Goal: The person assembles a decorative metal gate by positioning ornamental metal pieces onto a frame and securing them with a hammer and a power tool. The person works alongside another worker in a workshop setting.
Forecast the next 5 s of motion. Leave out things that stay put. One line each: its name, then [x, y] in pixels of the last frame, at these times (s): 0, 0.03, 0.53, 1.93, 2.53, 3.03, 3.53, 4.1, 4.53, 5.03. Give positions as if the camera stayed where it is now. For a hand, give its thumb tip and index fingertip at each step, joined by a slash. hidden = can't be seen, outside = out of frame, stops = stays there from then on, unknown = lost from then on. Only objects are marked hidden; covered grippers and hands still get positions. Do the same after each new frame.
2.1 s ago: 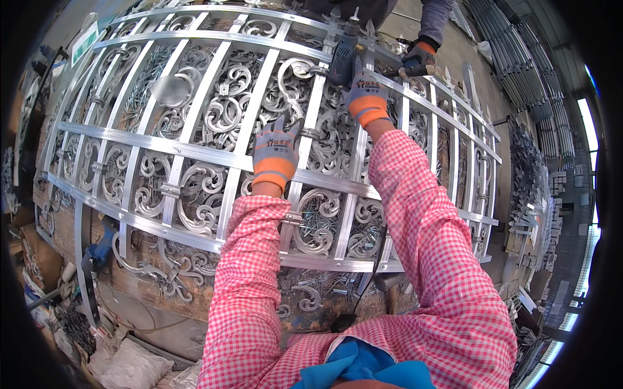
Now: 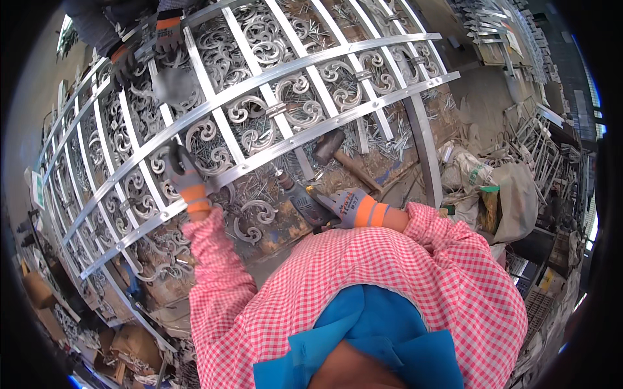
rubber mallet with wooden handle: [340, 156] [340, 156] [331, 154] [172, 40] [160, 40] [163, 34] [162, 22] [166, 39] [163, 41] [157, 45]
left hand: [175, 144]/[166, 136] [191, 159]/[182, 149] [286, 223]/[274, 213] [178, 111]/[159, 109] [183, 94]/[156, 100] stops
right hand: [331, 225]/[313, 189] [332, 226]/[313, 192] [343, 185]/[341, 160] [200, 58]/[196, 34] [187, 53]/[180, 34] [188, 55]/[186, 37] [188, 55]/[183, 38] [189, 58]/[185, 40] [187, 59]/[186, 42] [184, 63]/[180, 44]

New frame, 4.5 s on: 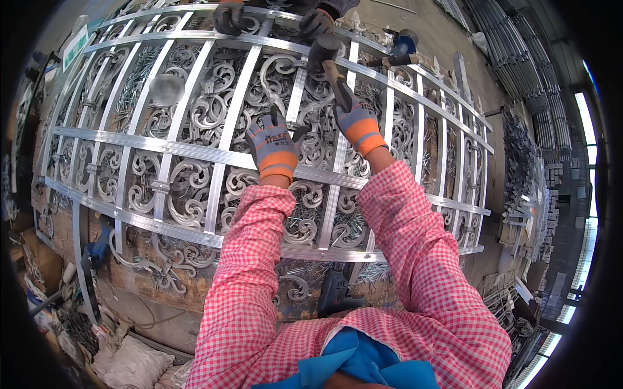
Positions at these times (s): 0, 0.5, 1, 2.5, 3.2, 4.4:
rubber mallet with wooden handle: [329, 66] [323, 65] [371, 125] [368, 108] [332, 49] [312, 45]
left hand: [300, 137]/[276, 118] [301, 136]/[276, 116] [293, 128]/[276, 107] [265, 108]/[258, 108] [275, 107]/[261, 106] [282, 105]/[266, 105]
right hand: [336, 108]/[344, 89] [332, 109]/[340, 86] [361, 170]/[379, 147] [357, 157]/[372, 135] [336, 96]/[345, 72] [345, 85]/[342, 62]

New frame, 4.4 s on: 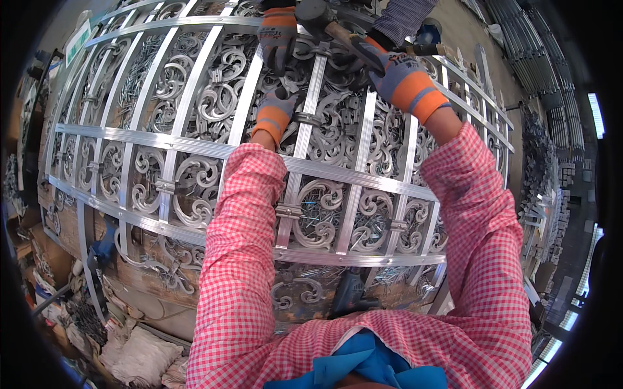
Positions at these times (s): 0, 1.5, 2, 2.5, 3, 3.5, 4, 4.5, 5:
dark teal electric drill: [349, 292] [349, 292] [349, 292] [349, 292] [349, 292] [349, 292] [349, 292] [348, 286] [356, 268]
rubber mallet with wooden handle: [333, 29] [315, 36] [357, 52] [393, 251] [395, 308] [364, 336] [226, 277] [231, 275] [231, 275]
left hand: [298, 94]/[281, 94] [307, 95]/[293, 92] [306, 93]/[289, 92] [298, 93]/[277, 91] [280, 181]/[269, 166] [358, 307]/[357, 301] [230, 257]/[216, 259] [233, 315]/[228, 313] [154, 301]/[144, 298]
right hand: [370, 74]/[366, 48] [361, 53]/[349, 30] [376, 96]/[382, 73] [398, 296]/[411, 257] [395, 332]/[402, 305] [378, 341]/[383, 313] [381, 318]/[386, 295] [346, 295]/[353, 272] [360, 277]/[371, 256]

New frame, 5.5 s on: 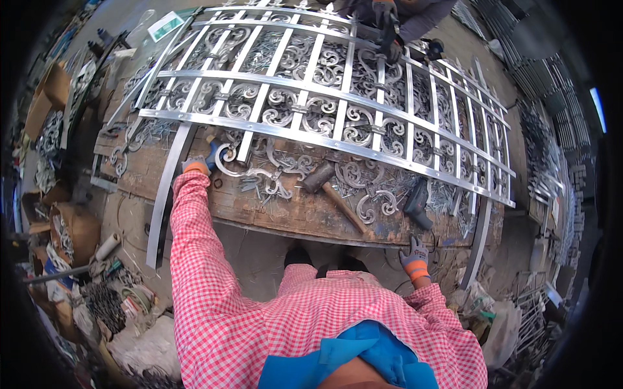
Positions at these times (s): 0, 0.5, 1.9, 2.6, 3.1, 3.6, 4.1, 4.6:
blue pneumatic rivet gun: [211, 156] [169, 155] [175, 66] [174, 90] [187, 96] [188, 99] [186, 70] [192, 70]
left hand: [206, 175]/[197, 163] [171, 168]/[161, 160] [184, 96]/[168, 94] [184, 95]/[171, 93] [182, 97]/[173, 94] [179, 97]/[171, 92] [185, 92]/[172, 94] [187, 93]/[172, 93]
right hand: [398, 252]/[411, 235] [368, 263]/[375, 246] [156, 50]/[165, 52] [158, 79]/[168, 81] [170, 87]/[179, 85] [174, 90]/[183, 86] [170, 56]/[177, 58] [176, 66]/[182, 58]

